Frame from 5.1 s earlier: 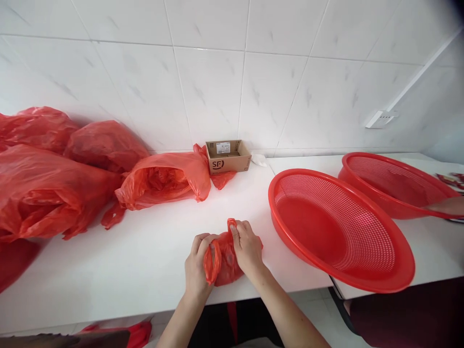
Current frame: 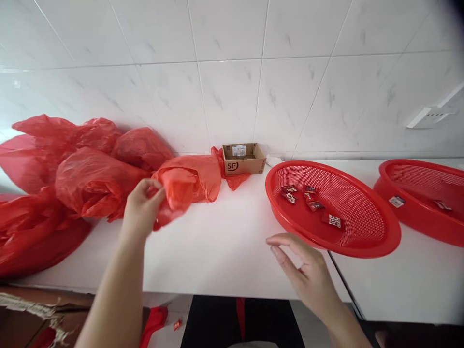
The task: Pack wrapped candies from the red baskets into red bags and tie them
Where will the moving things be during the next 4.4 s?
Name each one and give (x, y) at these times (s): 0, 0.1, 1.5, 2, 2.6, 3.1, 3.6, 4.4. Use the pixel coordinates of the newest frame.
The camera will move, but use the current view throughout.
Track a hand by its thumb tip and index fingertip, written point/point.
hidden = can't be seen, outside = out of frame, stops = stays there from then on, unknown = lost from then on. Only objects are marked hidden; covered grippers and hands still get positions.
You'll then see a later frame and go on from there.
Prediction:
red plastic bag: (173, 193) (185, 235) (231, 275) (234, 260) (247, 260) (232, 262) (248, 262) (269, 280)
dark red wrapped candy: (315, 206) (315, 206) (315, 206) (315, 206) (315, 206) (315, 206) (312, 200) (285, 209)
left hand: (172, 193)/(168, 191) (187, 226)/(180, 224) (229, 279)/(228, 283) (189, 263)/(197, 257) (203, 255)/(210, 239) (188, 255)/(193, 243) (208, 251)/(211, 236) (222, 251)/(223, 236)
right hand: (276, 251)/(268, 245) (263, 260)/(254, 257) (236, 260)/(233, 268) (258, 267)/(248, 236) (230, 264)/(224, 259) (256, 273)/(243, 254) (309, 208)/(303, 190) (285, 219)/(279, 216)

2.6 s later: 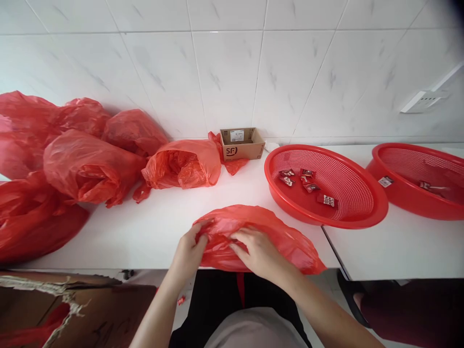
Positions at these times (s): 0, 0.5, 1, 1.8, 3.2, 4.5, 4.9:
red plastic bag: (250, 237) (236, 239) (250, 238) (271, 252) (260, 245) (255, 243) (253, 248)
dark red wrapped candy: (310, 188) (310, 188) (310, 182) (289, 186) (264, 238) stops
red candy with white lettering: (328, 200) (328, 200) (328, 200) hidden (309, 198) (255, 241) (255, 241)
left hand: (207, 234)/(213, 220) (194, 233)/(198, 223) (213, 229)/(214, 217) (226, 229)/(225, 216) (226, 238)/(223, 218) (226, 245)/(218, 220) (221, 257)/(212, 232)
right hand: (234, 240)/(228, 237) (259, 247)/(246, 232) (307, 189)/(301, 173) (290, 193)/(283, 192) (304, 196)/(305, 198) (302, 182)/(297, 175) (291, 187)/(285, 181)

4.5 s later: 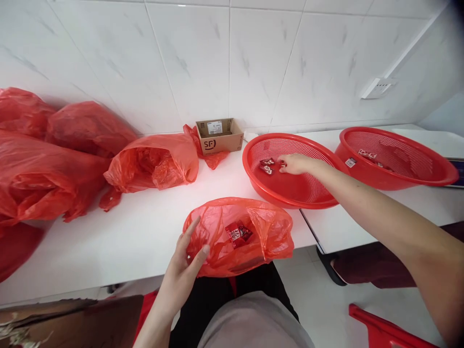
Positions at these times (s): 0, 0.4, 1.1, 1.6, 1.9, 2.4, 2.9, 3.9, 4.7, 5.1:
dark red candy with cream label: (267, 169) (267, 169) (267, 169) (241, 216) (245, 233) stops
red and white wrapped candy: (268, 161) (268, 161) (268, 161) (268, 161) (268, 161) (268, 161) (266, 168) (235, 221) stops
small red wrapped candy: (281, 170) (281, 170) (281, 170) (281, 170) (281, 170) (281, 170) (281, 170) (283, 177) (241, 206) hidden
left hand: (207, 243)/(198, 219) (202, 257)/(193, 233) (197, 255)/(191, 233) (203, 245)/(197, 222) (204, 247)/(192, 222) (209, 237)/(187, 210) (210, 235)/(192, 210) (212, 244)/(195, 215) (212, 236)/(196, 211) (207, 237)/(191, 213)
right hand: (280, 170)/(276, 164) (271, 177)/(265, 171) (267, 169)/(266, 169) (243, 200)/(236, 208) (255, 214)/(243, 215) (272, 167)/(269, 162) (264, 172)/(264, 173) (286, 186)/(277, 177) (253, 194)/(239, 179) (284, 169)/(277, 157)

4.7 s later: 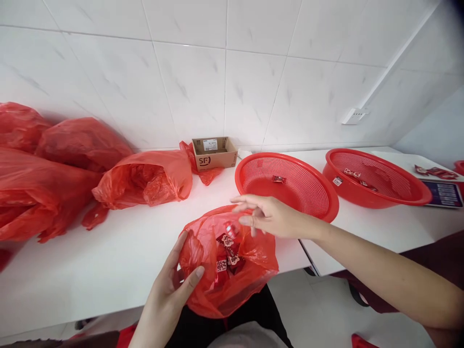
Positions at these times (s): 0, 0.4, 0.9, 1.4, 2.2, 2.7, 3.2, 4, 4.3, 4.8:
red plastic bag: (226, 261) (224, 259) (224, 259) (225, 263) (210, 265) (172, 220) (194, 247) (186, 239) (181, 238) (182, 242)
dark red wrapped candy: (278, 179) (277, 179) (268, 182) (244, 210) hidden hidden hidden hidden hidden hidden
left hand: (202, 261)/(186, 231) (196, 261)/(181, 233) (199, 256)/(182, 231) (199, 262)/(182, 234) (167, 284)/(168, 278) unknown
right hand: (244, 215)/(231, 199) (276, 187)/(270, 175) (271, 187)/(262, 181) (249, 218)/(230, 199) (264, 243)/(254, 239) (246, 166)/(238, 153) (212, 167)/(202, 164) (214, 173)/(206, 168) (230, 166)/(223, 150) (205, 174)/(203, 159)

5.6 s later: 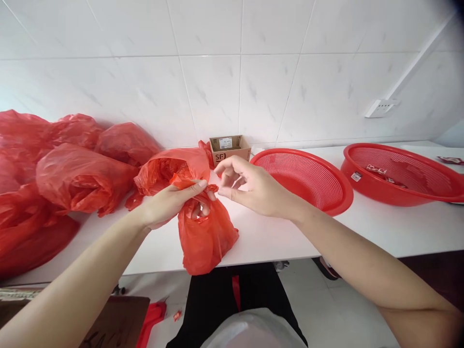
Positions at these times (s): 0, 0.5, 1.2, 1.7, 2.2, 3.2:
red plastic bag: (206, 232) (213, 228) (211, 242) (215, 226) (222, 231) (225, 242)
left hand: (210, 181)/(215, 200) (219, 208)/(224, 208) (196, 217)/(209, 210) (187, 207)/(190, 210) (201, 216)/(205, 216) (211, 229)/(216, 234)
right hand: (223, 193)/(218, 181) (230, 182)/(223, 176) (227, 214)/(229, 222) (248, 206)/(247, 212) (242, 216)/(241, 213) (237, 231)/(231, 220)

